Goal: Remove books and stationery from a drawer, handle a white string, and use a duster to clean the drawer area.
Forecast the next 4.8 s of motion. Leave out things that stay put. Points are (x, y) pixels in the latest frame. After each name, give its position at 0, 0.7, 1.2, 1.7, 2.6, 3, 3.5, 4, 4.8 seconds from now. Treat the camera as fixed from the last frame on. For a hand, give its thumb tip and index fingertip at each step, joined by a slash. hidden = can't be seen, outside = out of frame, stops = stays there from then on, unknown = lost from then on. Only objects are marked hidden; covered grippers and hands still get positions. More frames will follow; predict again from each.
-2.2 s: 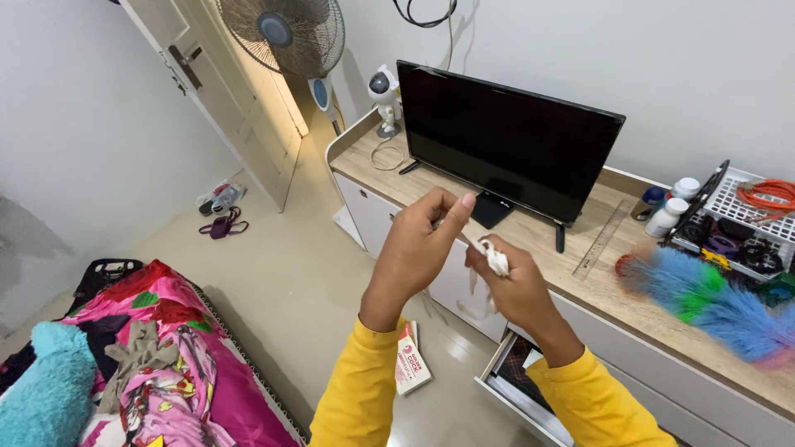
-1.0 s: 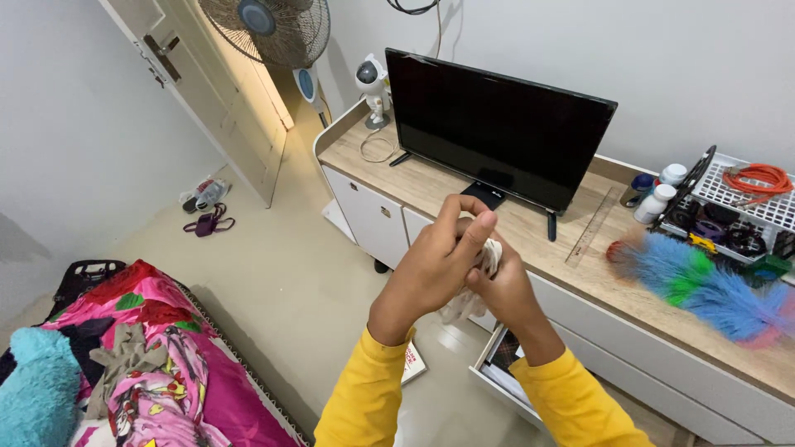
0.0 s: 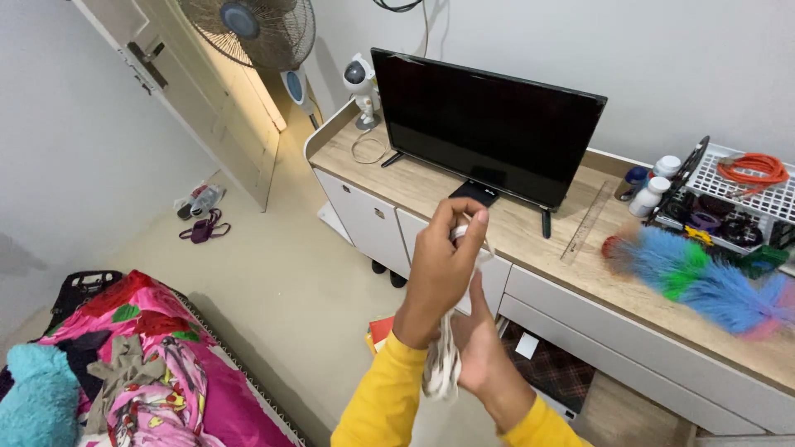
white string: (443, 348) (490, 277) (512, 287) (511, 285) (497, 295) (496, 310) (541, 383) (576, 440) (573, 413)
left hand: (484, 216)/(480, 212) (465, 293)/(464, 288) (480, 301)/(515, 289) (462, 275)/(482, 277) (475, 283)/(492, 287) (470, 303)/(497, 303) (544, 360)/(559, 381) (565, 413)/(589, 431) (574, 395)/(570, 415)
right hand: (476, 272)/(414, 299) (524, 220)/(512, 241) (528, 234)/(520, 262) (493, 263)/(507, 245) (517, 274)/(495, 272) (502, 299)/(502, 289) (566, 381)/(559, 382) (594, 420)/(583, 424) (569, 406)/(576, 400)

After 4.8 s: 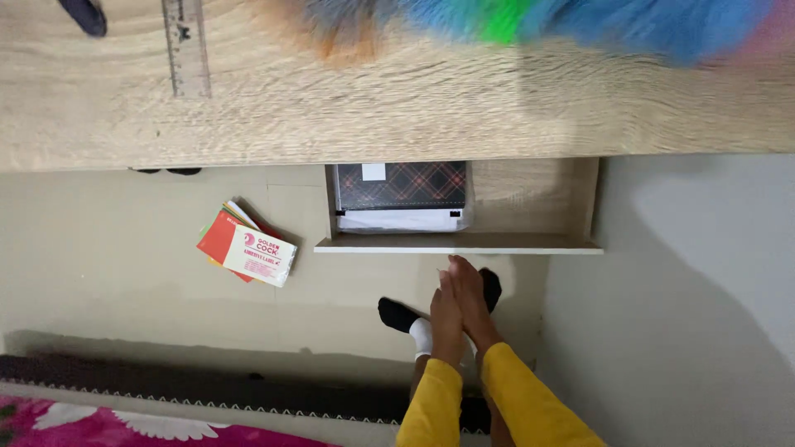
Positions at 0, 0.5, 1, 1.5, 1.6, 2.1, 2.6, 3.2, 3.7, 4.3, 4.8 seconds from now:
white string: (452, 290) (448, 264) (451, 242) (454, 225) (454, 225) (455, 222) (451, 220) (448, 216) (456, 213) (451, 211) (447, 225)
left hand: (441, 274)/(452, 285) (439, 265)/(457, 271) (417, 265)/(449, 266) (395, 299)/(415, 303) (395, 303)/(413, 309) (412, 303)/(415, 310) (418, 307)/(418, 308) (407, 312)/(409, 313) (413, 304)/(415, 305) (412, 311)/(411, 313) (420, 282)/(420, 280)
right hand: (446, 278)/(452, 259) (446, 268)/(454, 248) (443, 257)/(441, 254) (457, 226)/(451, 219) (453, 226)/(449, 220) (461, 231)/(459, 225) (445, 230)/(450, 226) (450, 229)/(453, 230) (446, 224)/(449, 228) (456, 217)/(457, 200) (455, 225)/(459, 228)

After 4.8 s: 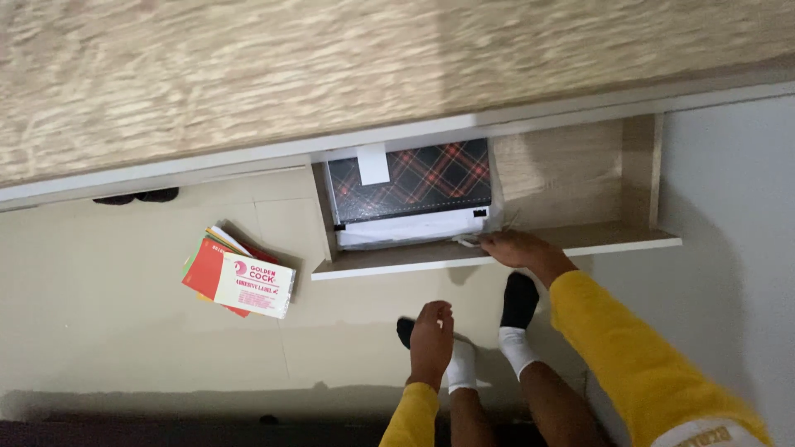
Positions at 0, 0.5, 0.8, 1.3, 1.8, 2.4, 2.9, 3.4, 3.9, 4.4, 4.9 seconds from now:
white string: (471, 240) (475, 241) (485, 231) (484, 233) (481, 226) (485, 231) (497, 228) (497, 228) (497, 228) (497, 234) (501, 242)
plaid notebook with stack of papers: (410, 190) (410, 190) (410, 190) (410, 190) (410, 190) (410, 190) (414, 193) (417, 186) (376, 195) (378, 196) (368, 200)
left hand: (448, 313)/(447, 310) (468, 308)/(466, 301) (449, 339)/(448, 335) (444, 332)/(442, 331) (433, 343)/(433, 344) (434, 350)/(432, 362) (423, 344)/(425, 346) (381, 267)/(391, 261) (373, 284)/(384, 276) (378, 274)/(389, 266) (397, 261)/(407, 255)
right hand: (483, 241)/(486, 243) (488, 243)/(487, 241) (519, 223)/(521, 221) (501, 232)/(509, 234) (466, 228)/(478, 238) (490, 217)/(490, 219) (489, 204)/(509, 188) (519, 226)/(513, 193) (491, 169)/(505, 176) (480, 166)/(504, 178) (474, 169)/(478, 177)

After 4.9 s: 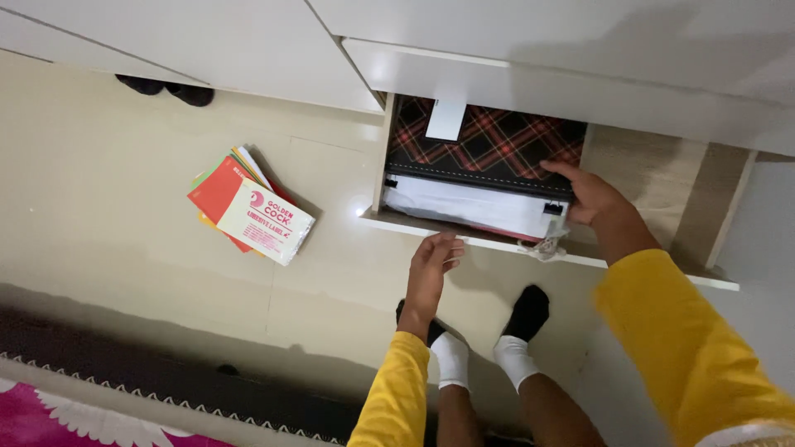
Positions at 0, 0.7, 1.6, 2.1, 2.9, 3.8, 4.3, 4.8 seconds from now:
white string: (545, 247) (548, 269) (528, 381) hidden hidden (284, 277) (292, 301) (292, 301)
plaid notebook with stack of papers: (483, 161) (491, 168) (554, 239) (446, 300) (177, 360) (208, 296) (202, 301) (202, 301)
left hand: (445, 242)/(453, 238) (481, 247)/(488, 245) (466, 243)/(463, 250) (379, 330)/(386, 323) (182, 398)/(210, 382) (225, 330)/(241, 331) (207, 320)/(217, 319) (212, 343)/(235, 330)
right hand: (544, 163)/(541, 174) (555, 179)/(550, 187) (596, 302)/(582, 314) (502, 356)/(545, 345) (200, 377)/(252, 343) (228, 305)/(247, 301) (237, 304)/(246, 288) (232, 301)/(244, 287)

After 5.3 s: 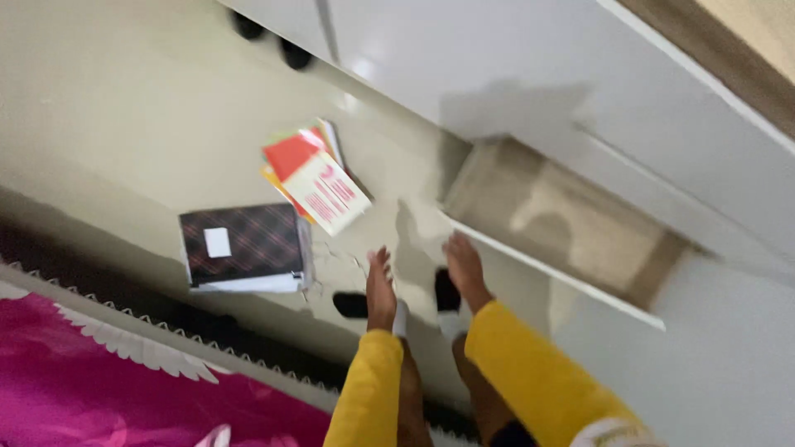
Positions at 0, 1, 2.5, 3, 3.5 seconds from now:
multicolored feather duster: hidden outside hidden (643, 359) (632, 328)
left hand: (371, 255)/(382, 248) outside outside (572, 256)/(542, 224) (513, 296)/(491, 285)
right hand: (446, 250)/(450, 240) outside unknown

